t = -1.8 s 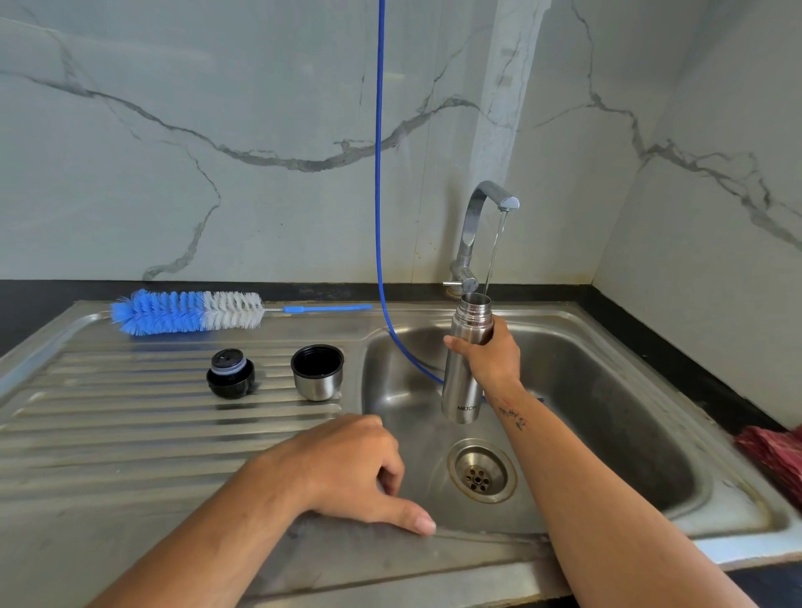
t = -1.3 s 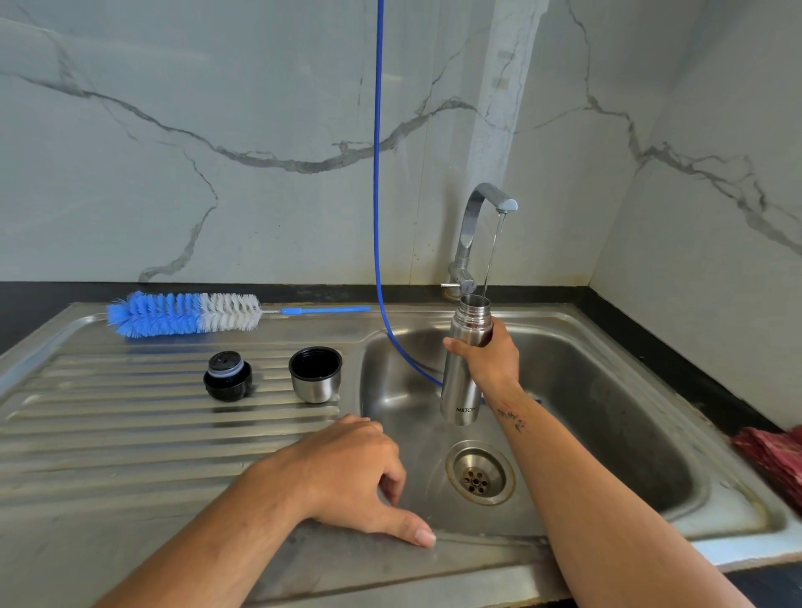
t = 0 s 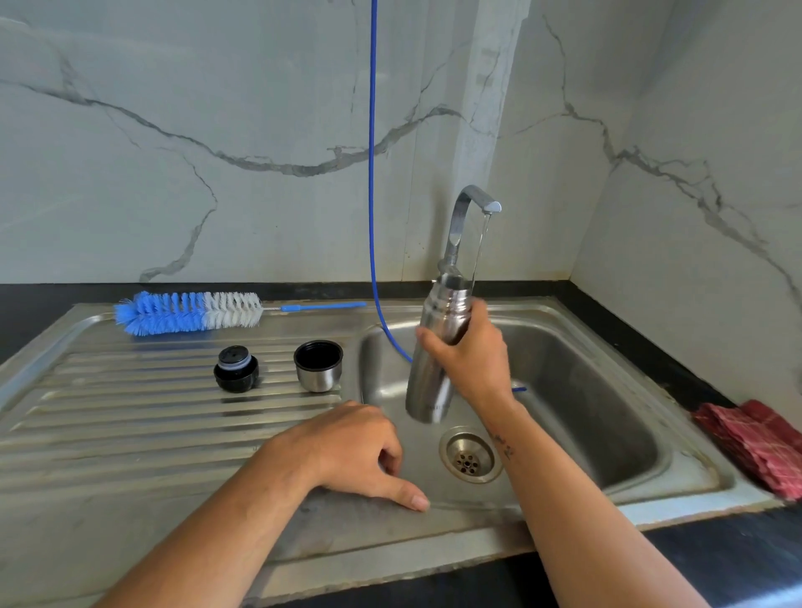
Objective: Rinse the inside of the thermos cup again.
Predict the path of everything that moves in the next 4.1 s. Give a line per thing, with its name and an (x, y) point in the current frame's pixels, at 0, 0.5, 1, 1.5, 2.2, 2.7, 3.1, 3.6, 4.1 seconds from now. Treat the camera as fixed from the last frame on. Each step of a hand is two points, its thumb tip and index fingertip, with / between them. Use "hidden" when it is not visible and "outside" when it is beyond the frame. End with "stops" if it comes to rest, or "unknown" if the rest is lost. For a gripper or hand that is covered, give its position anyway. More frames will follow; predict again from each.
steel thermos bottle: (437, 352) (431, 360) (429, 355) (432, 352) (432, 360) (432, 370) (467, 375) (515, 359) (505, 325)
right hand: (416, 336)/(450, 313) (411, 346)/(441, 326) (409, 347)/(439, 327) (413, 346)/(443, 325) (412, 349)/(442, 330) (408, 353)/(439, 330) (441, 398)/(444, 355) (483, 387)/(460, 351) (470, 368)/(451, 335)

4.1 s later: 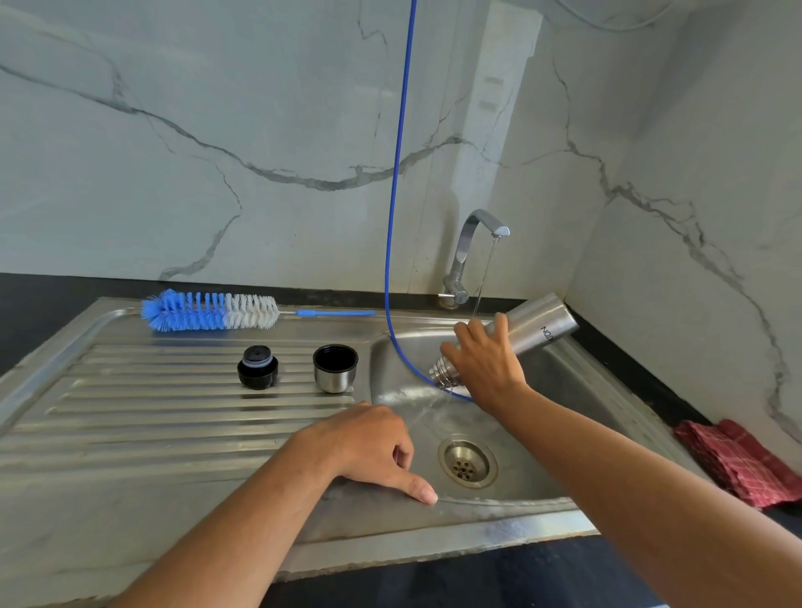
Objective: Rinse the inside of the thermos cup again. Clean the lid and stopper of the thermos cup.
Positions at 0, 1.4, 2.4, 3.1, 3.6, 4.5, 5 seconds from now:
steel thermos bottle: (508, 340) (490, 364) (277, 320) (85, 286) (68, 307) stops
left hand: (437, 500)/(394, 479) (428, 361)/(400, 349) (229, 374)/(205, 286) (114, 345)/(78, 317) (100, 357)/(66, 329) (67, 313)/outside (301, 306)/(277, 299)
right hand: (473, 378)/(457, 346) (453, 401)/(433, 345) (284, 304)/(319, 302) (37, 291)/(96, 237) (16, 311)/(80, 250) (108, 284)/(202, 253) (304, 376)/(352, 336)

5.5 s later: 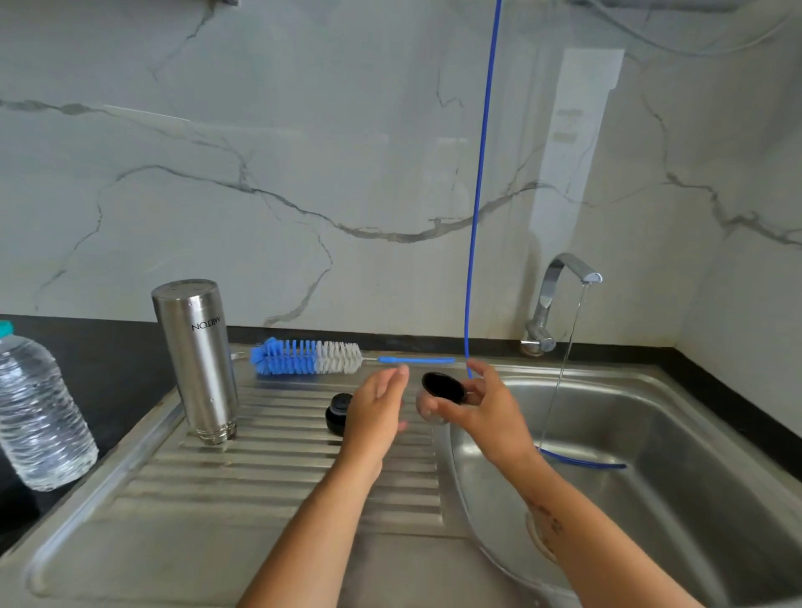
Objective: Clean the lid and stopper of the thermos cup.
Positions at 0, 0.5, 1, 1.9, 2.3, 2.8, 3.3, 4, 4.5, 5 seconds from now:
steel cup lid with black interior: (440, 396) (390, 366) (379, 359) (447, 390) (555, 379) (578, 382) (575, 382) (576, 404) (571, 394) (566, 398)
blue and white bottle brush: (330, 357) (330, 357) (331, 355) (595, 286) (636, 284) (668, 293) (664, 291) (675, 297) (672, 300) (667, 301)
left hand: (408, 368)/(411, 374) (372, 356)/(380, 354) (359, 346)/(369, 347) (420, 368)/(442, 377) (562, 367)/(549, 373) (556, 359)/(578, 389) (567, 358)/(572, 385) (586, 415)/(555, 395) (581, 405)/(550, 390) (576, 407)/(547, 393)
right hand: (428, 406)/(464, 361) (429, 339)/(427, 334) (403, 362)/(410, 359) (606, 374)/(596, 387) (630, 369)/(616, 380) (640, 373)/(627, 380) stops

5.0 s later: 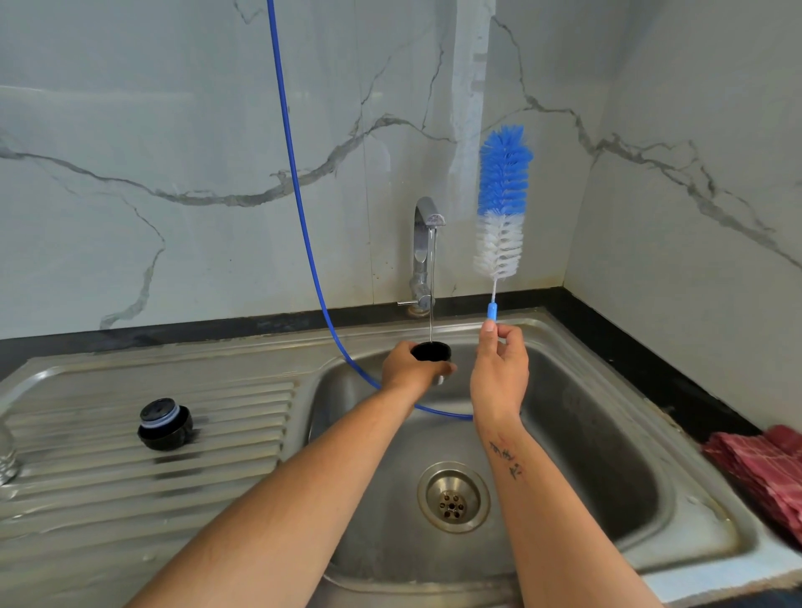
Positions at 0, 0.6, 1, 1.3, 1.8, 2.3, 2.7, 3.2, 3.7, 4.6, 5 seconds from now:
steel cup lid with black interior: (431, 359) (428, 366) (409, 365) (420, 357) (343, 342) (184, 359) (171, 377) (194, 381) (178, 378) stops
blue and white bottle brush: (499, 236) (501, 236) (504, 236) (503, 236) (429, 223) (305, 349) (306, 377) (295, 381) (294, 375) (290, 368) (285, 368)
left hand: (450, 366)/(424, 354) (423, 387)/(428, 352) (391, 380)/(408, 356) (438, 375)/(419, 350) (365, 343)/(339, 325) (148, 325)/(195, 338) (168, 340)/(186, 352) (201, 338)/(212, 358) (197, 332)/(194, 359) (192, 333)/(184, 362) (188, 340)/(196, 365)
right hand: (494, 321)/(483, 331) (496, 322)/(484, 331) (497, 321)/(487, 330) (498, 321)/(486, 330) (457, 313)/(451, 341) (396, 370)/(399, 388) (394, 387)/(397, 386) (382, 383)/(403, 415) (383, 380)/(401, 409) (379, 370)/(403, 381) (376, 372)/(401, 383)

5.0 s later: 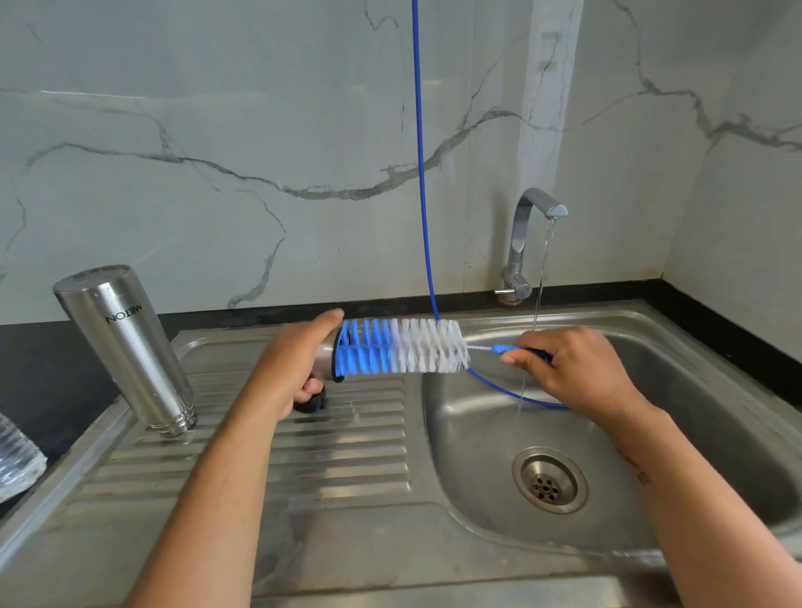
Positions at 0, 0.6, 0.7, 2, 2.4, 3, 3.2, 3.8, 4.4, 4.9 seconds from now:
steel cup lid with black interior: (328, 353) (324, 361) (321, 348) (337, 327) (315, 318) (344, 327) (300, 323) (344, 317) (318, 317) (356, 331)
blue and white bottle brush: (416, 346) (411, 351) (406, 349) (375, 307) (358, 315) (380, 297) (366, 330) (380, 292) (375, 321) (382, 294)
left hand: (338, 318)/(340, 340) (333, 316)/(334, 338) (334, 304)/(334, 325) (341, 304)/(343, 299) (317, 298)/(323, 292) (350, 301)/(354, 295) (328, 297)/(332, 290) (367, 304)/(367, 297) (343, 305)/(336, 297) (375, 316)/(376, 308)
right hand: (506, 352)/(521, 365) (498, 351)/(513, 362) (491, 359)/(506, 375) (434, 371)/(442, 387) (427, 378)/(439, 395) (436, 366)/(441, 385) (434, 374)/(435, 393) (435, 356)/(445, 372) (442, 369)/(430, 381) (437, 357)/(447, 372)

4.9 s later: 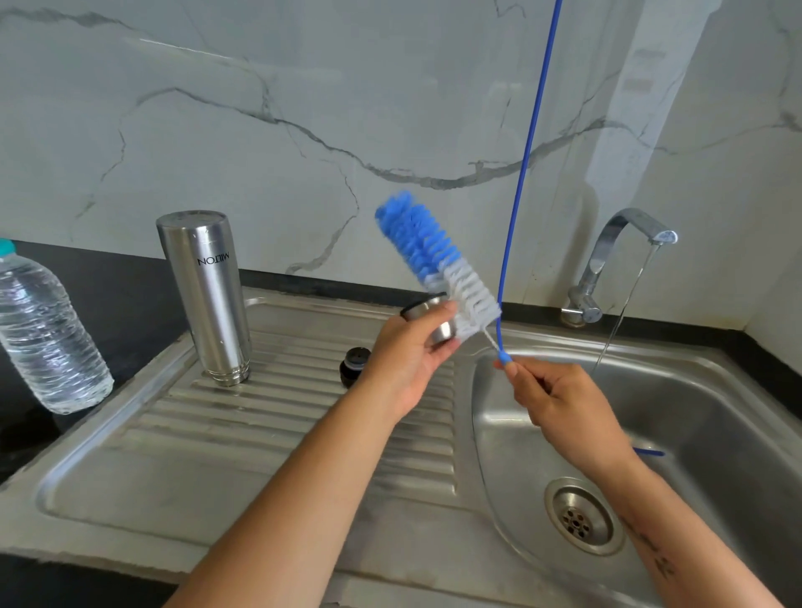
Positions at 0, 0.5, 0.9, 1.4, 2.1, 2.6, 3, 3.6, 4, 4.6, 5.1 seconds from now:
steel cup lid with black interior: (430, 321) (417, 317) (431, 318) (396, 303) (396, 303) (430, 317) (391, 310) (426, 318) (431, 319) (486, 356) (616, 359)
blue and white bottle brush: (462, 288) (458, 298) (464, 285) (452, 314) (446, 305) (487, 279) (439, 313) (465, 294) (459, 292) (657, 217) (778, 273)
left hand: (454, 309)/(454, 301) (447, 299)/(444, 291) (444, 296)/(443, 291) (419, 283)/(415, 276) (424, 287)/(423, 280) (450, 307)/(446, 302) (420, 294)/(412, 287) (454, 312)/(441, 299) (455, 309)/(440, 297) (530, 383)/(499, 326) (640, 393)/(614, 367)
right hand: (512, 364)/(514, 382) (510, 367)/(490, 378) (512, 366)/(495, 381) (514, 379)/(496, 391) (509, 371)/(488, 380) (537, 357)/(515, 366) (503, 378)/(482, 387) (528, 361)/(506, 371) (514, 366)/(494, 373) (653, 330)/(617, 331) (726, 357)/(689, 350)

